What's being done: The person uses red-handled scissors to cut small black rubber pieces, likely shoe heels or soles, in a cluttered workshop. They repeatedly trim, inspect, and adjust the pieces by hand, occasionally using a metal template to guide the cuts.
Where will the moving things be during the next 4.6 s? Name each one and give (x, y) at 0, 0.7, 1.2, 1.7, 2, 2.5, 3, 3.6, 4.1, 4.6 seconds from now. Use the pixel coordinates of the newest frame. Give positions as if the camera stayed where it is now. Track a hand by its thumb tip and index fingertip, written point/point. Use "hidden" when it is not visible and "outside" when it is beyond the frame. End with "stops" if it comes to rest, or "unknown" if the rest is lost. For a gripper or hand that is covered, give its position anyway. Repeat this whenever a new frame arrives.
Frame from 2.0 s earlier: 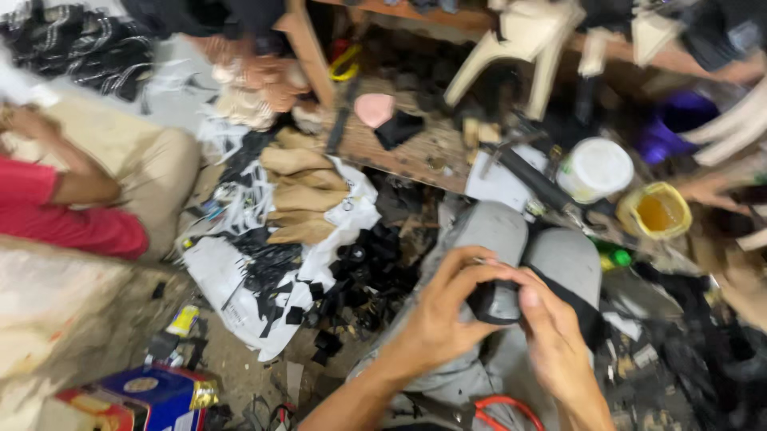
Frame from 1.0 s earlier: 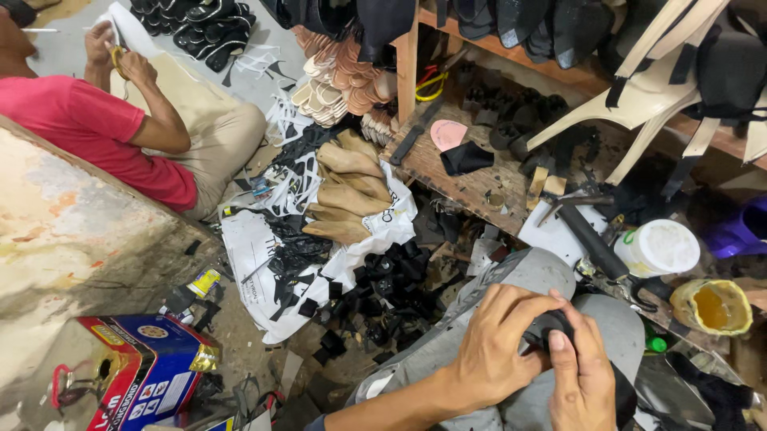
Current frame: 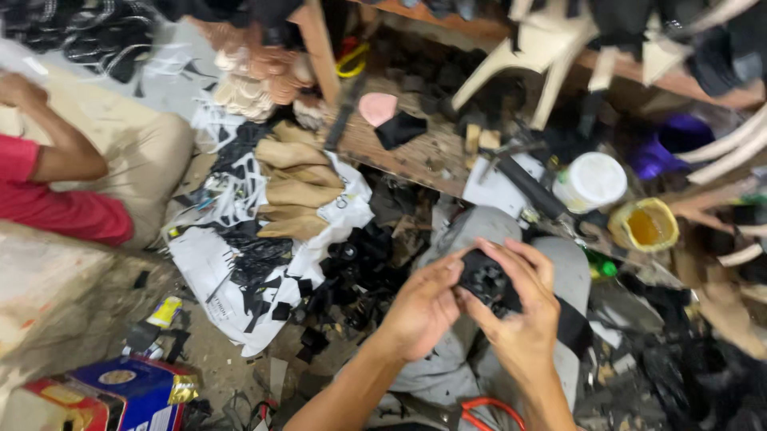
black fabric-covered heel block: (488, 281) (485, 287) (498, 293) (493, 292) (500, 296) (500, 316) (501, 308) (523, 296) (533, 296) (517, 288)
left hand: (452, 268)/(477, 250) (469, 274)/(484, 253) (490, 286)/(492, 256) (478, 279)/(493, 260) (494, 291)/(503, 268) (499, 298)/(508, 279) (518, 334)/(516, 282) (505, 290)/(521, 267) (514, 295)/(525, 269) (482, 281)/(505, 264)
right hand: (462, 295)/(482, 247) (518, 286)/(490, 256) (519, 292)/(500, 270) (487, 324)/(497, 270) (511, 298)/(505, 277) (509, 302)/(506, 291) (517, 296)/(510, 289) (514, 303)/(526, 270) (531, 295)/(533, 272) (516, 302)/(524, 274)

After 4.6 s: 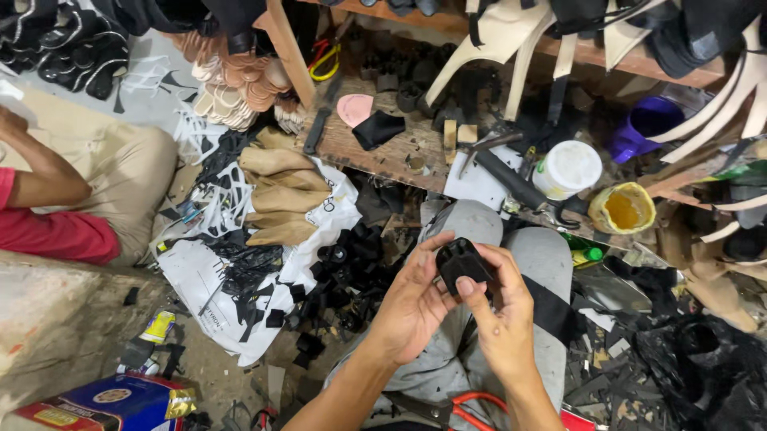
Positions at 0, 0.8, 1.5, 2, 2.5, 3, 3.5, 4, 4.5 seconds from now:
black fabric-covered heel block: (461, 266) (461, 269) (462, 241) (446, 235) stops
hammer with black handle: (503, 171) (503, 171) (492, 169) (496, 178) (575, 328) (502, 279) (498, 295) (513, 267) (505, 258)
left hand: (421, 261)/(450, 241) (467, 299)/(456, 242) (477, 261)/(461, 224) (462, 256)/(448, 214) stops
right hand: (461, 282)/(471, 251) (496, 275)/(485, 244) (501, 187)/(501, 164) (490, 199)/(506, 164) (531, 295)/(515, 299) (477, 298)/(491, 282) (468, 293)/(487, 275) (489, 268)/(505, 254) (484, 269)/(504, 254)

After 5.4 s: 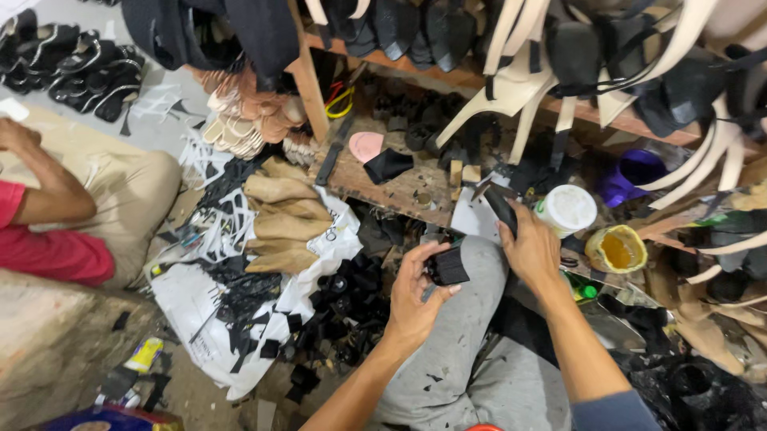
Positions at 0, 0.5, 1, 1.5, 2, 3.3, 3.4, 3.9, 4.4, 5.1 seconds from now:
black fabric-covered heel block: (447, 267) (439, 272) (345, 261) hidden hidden hidden hidden hidden hidden hidden
hammer with black handle: (500, 207) (483, 210) (494, 229) stops
black fabric strip: (518, 323) (518, 323) (518, 323) (518, 323) (504, 325) (565, 331) (558, 334) (613, 361) (595, 375) (605, 390)
left hand: (455, 291)/(437, 248) (439, 279)/(432, 260) (336, 249)/(339, 239) (311, 292)/(299, 288) (412, 315)/(417, 294) (515, 348)/(518, 306) (528, 363)/(531, 337) (457, 201)/(462, 188) (469, 172)/(484, 151) (457, 180)/(476, 166)
right hand: (499, 223)/(513, 202) (488, 231)/(491, 211) (549, 315)/(545, 293) (567, 326)/(563, 316) (511, 338)/(525, 322) (565, 346)/(566, 323) (562, 343)/(568, 318) (628, 364)/(626, 351) (598, 375)/(604, 360) (610, 389)/(613, 376)

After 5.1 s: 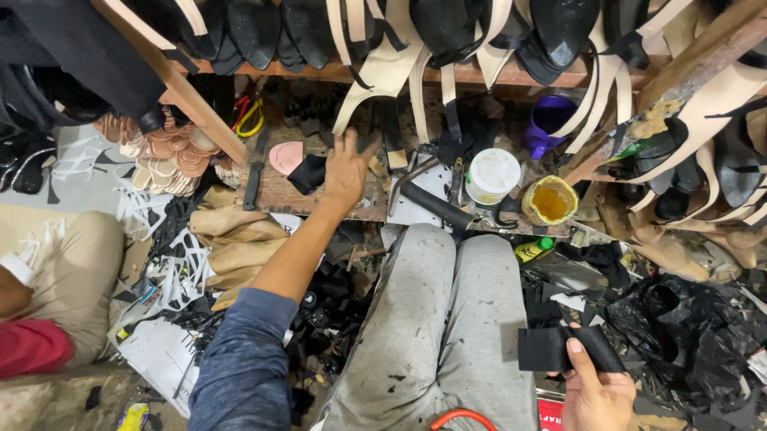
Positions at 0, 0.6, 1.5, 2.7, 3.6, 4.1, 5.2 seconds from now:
black fabric strip: (567, 348) (591, 359) (524, 314) (483, 318) (467, 317) stops
bare dark gray heel block: hidden (360, 152) (404, 277) (401, 303) (411, 302) (428, 294) (455, 309)
left hand: (365, 158)/(381, 137) (366, 168)/(388, 150) (405, 295)/(392, 253) (369, 303)/(396, 286) (387, 313)/(399, 295) (398, 296)/(414, 295) (444, 325)/(438, 301)
right hand: (574, 344)/(576, 329) (596, 355)/(596, 341) (513, 324)/(518, 296) (480, 315)/(488, 291) (441, 315)/(445, 308) (547, 329)/(553, 310) (471, 345)/(477, 333)

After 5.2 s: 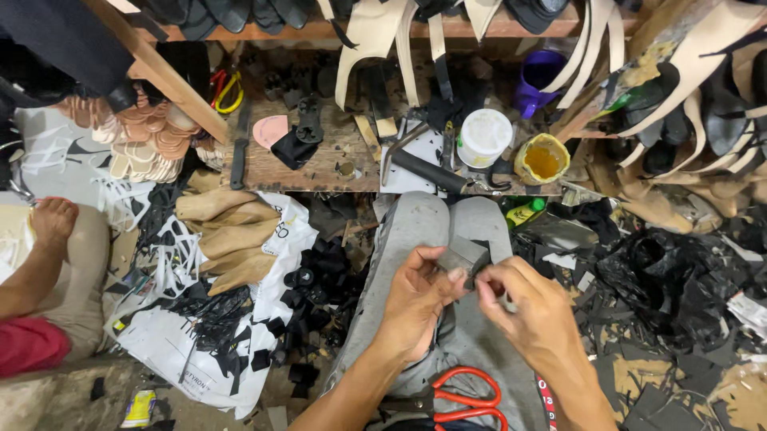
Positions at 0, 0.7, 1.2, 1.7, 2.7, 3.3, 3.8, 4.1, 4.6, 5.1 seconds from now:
black fabric strip: (478, 254) (478, 254) (478, 254) (478, 254) (478, 254) (478, 254) (478, 254) (449, 285) (496, 274) (499, 283)
bare dark gray heel block: (463, 257) (461, 258) (458, 256) (452, 255) (456, 249) (395, 239) (382, 271) (414, 295) (428, 350) (442, 344)
left hand: (452, 274)/(445, 253) (440, 264)/(442, 257) (435, 264)/(440, 258) (429, 255)/(434, 254) (433, 250)/(441, 247) (376, 242)/(389, 229) (355, 259)/(382, 251) (404, 283)/(420, 250) (435, 334)/(473, 300) (447, 330)/(474, 303)
right hand: (480, 289)/(486, 277) (475, 287)/(482, 278) (480, 292)/(486, 279) (478, 292)/(486, 279) (499, 301)/(506, 291) (476, 296)/(481, 304) (482, 274)/(487, 288) (459, 279)/(463, 288) (525, 255)/(519, 268) (498, 270)/(464, 281)

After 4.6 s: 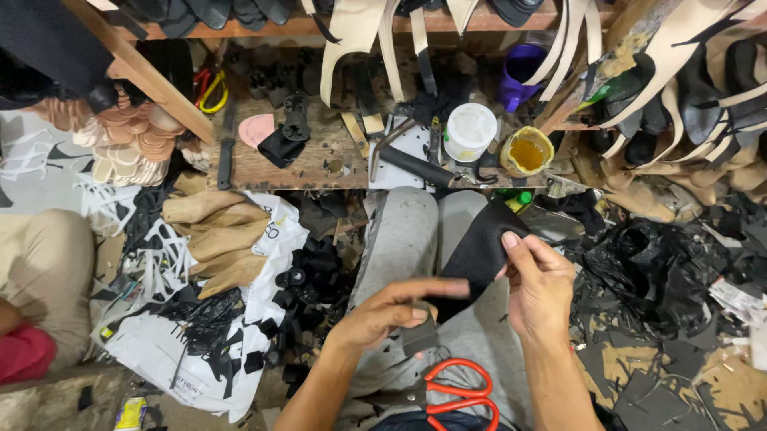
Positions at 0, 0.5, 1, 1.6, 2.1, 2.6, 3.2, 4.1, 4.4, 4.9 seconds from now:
black fabric strip: (479, 251) (480, 259) (493, 247) (470, 249) (465, 248) (466, 248) (455, 249) (478, 422) outside outside
bare dark gray heel block: (418, 334) (432, 328) (410, 261) (425, 249) (420, 251) (421, 251) (415, 250) (411, 315) outside outside
left hand: (424, 318)/(461, 284) (436, 314)/(463, 288) (401, 260)/(408, 238) (410, 260)/(411, 222) (417, 263)/(412, 224) (417, 262)/(413, 223) (426, 270)/(409, 222) (422, 329)/(400, 277) outside/(386, 376) outside
right hand: (510, 240)/(505, 253) (486, 256)/(453, 269) (496, 262)/(499, 261) (465, 255)/(469, 241) (458, 254)/(463, 241) (459, 253)/(463, 242) (447, 257)/(453, 242) (446, 310)/(448, 293) outside/(466, 395) outside

